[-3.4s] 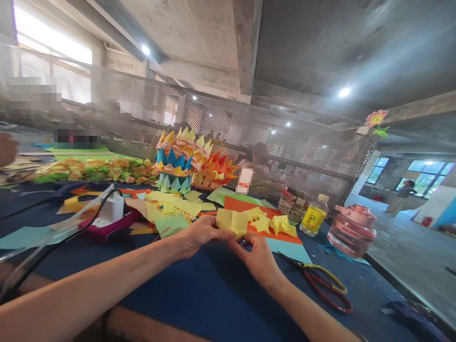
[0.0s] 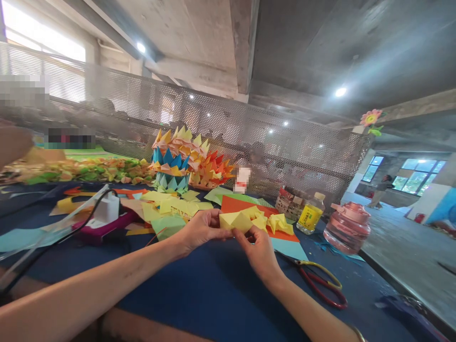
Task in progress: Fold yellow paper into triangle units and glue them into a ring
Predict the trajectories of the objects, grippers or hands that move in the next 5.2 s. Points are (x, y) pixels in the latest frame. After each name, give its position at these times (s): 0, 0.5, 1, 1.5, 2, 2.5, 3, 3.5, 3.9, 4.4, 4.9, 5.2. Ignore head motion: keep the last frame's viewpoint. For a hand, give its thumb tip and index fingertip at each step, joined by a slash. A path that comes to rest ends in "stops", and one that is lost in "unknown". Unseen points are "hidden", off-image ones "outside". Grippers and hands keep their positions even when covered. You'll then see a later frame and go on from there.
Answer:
left hand: (236, 234)/(235, 221) (235, 235)/(231, 223) (234, 235)/(233, 225) (234, 238)/(234, 226) (229, 238)/(228, 228) (226, 232)/(222, 219) (226, 228)/(220, 214) (232, 226)/(232, 222) stops
right hand: (234, 228)/(235, 237) (233, 230)/(232, 235) (234, 231)/(236, 242) (230, 234)/(228, 234) (230, 234)/(230, 239) (233, 230)/(233, 241) (231, 232)/(233, 240) (232, 232)/(228, 236) (238, 233)/(234, 222) (239, 233)/(233, 216) (233, 239)/(225, 235) (232, 239)/(227, 235)

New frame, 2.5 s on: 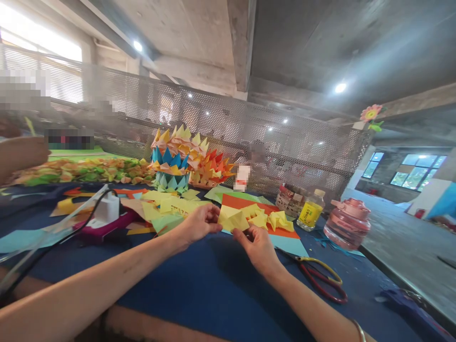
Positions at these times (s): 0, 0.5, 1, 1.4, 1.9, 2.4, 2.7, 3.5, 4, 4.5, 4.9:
left hand: (227, 229)/(222, 217) (226, 226)/(220, 212) (232, 224)/(232, 220) (229, 219)/(228, 220) (229, 220)/(231, 220) (230, 222)/(230, 222) (231, 222)/(231, 221) (236, 228)/(227, 230) (237, 235)/(233, 232) (235, 233)/(233, 226) (234, 234)/(232, 227)
right hand: (233, 227)/(234, 239) (232, 230)/(233, 237) (232, 230)/(229, 233) (238, 231)/(234, 220) (239, 230)/(234, 214) (234, 236)/(225, 232) (232, 237)/(227, 233) (237, 228)/(238, 231) (238, 228)/(238, 231) (234, 228)/(242, 219) (232, 229)/(234, 238)

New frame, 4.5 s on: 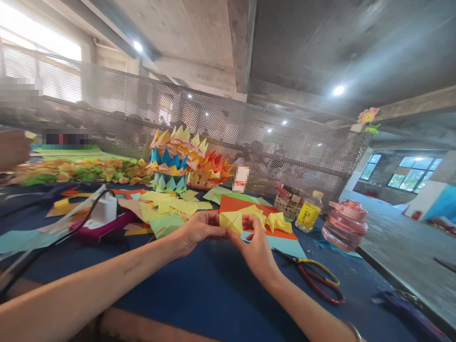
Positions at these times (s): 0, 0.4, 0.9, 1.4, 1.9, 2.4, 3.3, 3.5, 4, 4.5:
yellow origami paper: (231, 222) (231, 223) (232, 223) (232, 223) (232, 223) (232, 225) (228, 225) (228, 225) (225, 240) (220, 248)
left hand: (233, 234)/(231, 227) (232, 235)/(230, 229) (234, 234)/(233, 234) (235, 235)/(227, 239) (233, 233)/(221, 238) (231, 233)/(219, 237) (232, 227)/(230, 228) (232, 227)/(231, 227) (226, 238)/(221, 231) (219, 248)/(224, 236)
right hand: (232, 229)/(240, 221) (230, 230)/(232, 239) (231, 231)/(233, 237) (229, 230)/(228, 234) (231, 232)/(237, 240) (232, 233)/(233, 238) (233, 227)/(238, 239) (234, 226)/(237, 235) (229, 234)/(231, 237) (223, 251)/(224, 256)

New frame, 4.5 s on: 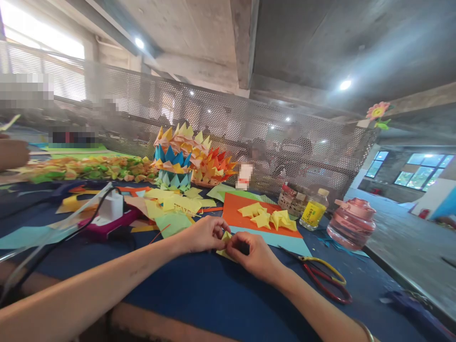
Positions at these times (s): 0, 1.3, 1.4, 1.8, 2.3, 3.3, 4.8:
left hand: (224, 245)/(229, 234) (211, 251)/(226, 264) (210, 252)/(225, 264) (210, 254)/(222, 266) (209, 256)/(220, 268) (212, 251)/(229, 261) (209, 260)/(230, 268)
right hand: (229, 248)/(229, 253) (235, 254)/(231, 261) (237, 255)/(231, 262) (245, 258)/(224, 263) (248, 258)/(236, 269) (237, 255)/(233, 255) (235, 254)/(232, 260)

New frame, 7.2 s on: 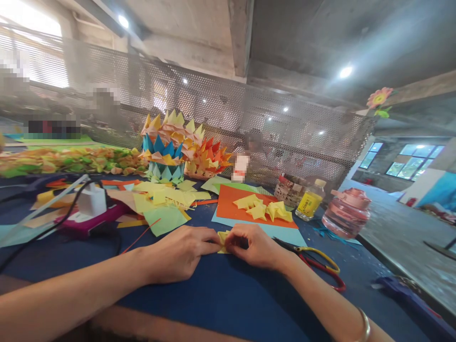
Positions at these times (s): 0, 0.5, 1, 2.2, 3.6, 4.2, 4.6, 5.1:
left hand: (202, 249)/(225, 254) (202, 249)/(226, 253) (200, 252)/(229, 254) (198, 256)/(222, 258) (200, 254)/(229, 255) (199, 258)/(228, 260) stops
right hand: (231, 247)/(227, 250) (232, 249)/(229, 253) (230, 251)/(230, 255) (249, 244)/(233, 253) (232, 250)/(228, 253) (237, 251)/(230, 256) (247, 248)/(230, 259) (247, 245)/(235, 257)

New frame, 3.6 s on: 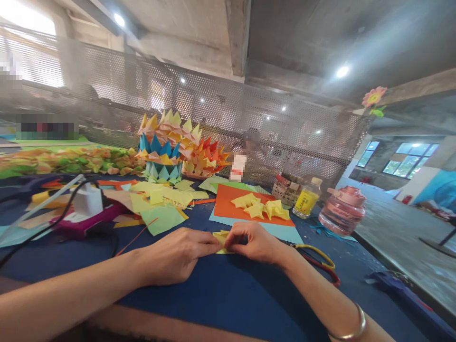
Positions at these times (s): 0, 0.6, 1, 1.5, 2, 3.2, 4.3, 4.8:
yellow origami paper: (222, 241) (222, 241) (224, 242) (225, 242) (226, 242) (232, 209) stops
left hand: (197, 252)/(226, 252) (196, 256)/(225, 257) (196, 256)/(223, 259) (196, 256)/(223, 259) (194, 256)/(221, 258) (234, 202)/(227, 207) (231, 205)/(226, 210) (231, 210)/(224, 214)
right hand: (229, 248)/(225, 251) (234, 249)/(227, 254) (244, 246)/(227, 257) (244, 243)/(232, 255) (236, 231)/(238, 237) (241, 209)/(239, 212) (237, 209)/(238, 216) (237, 211)/(240, 217)

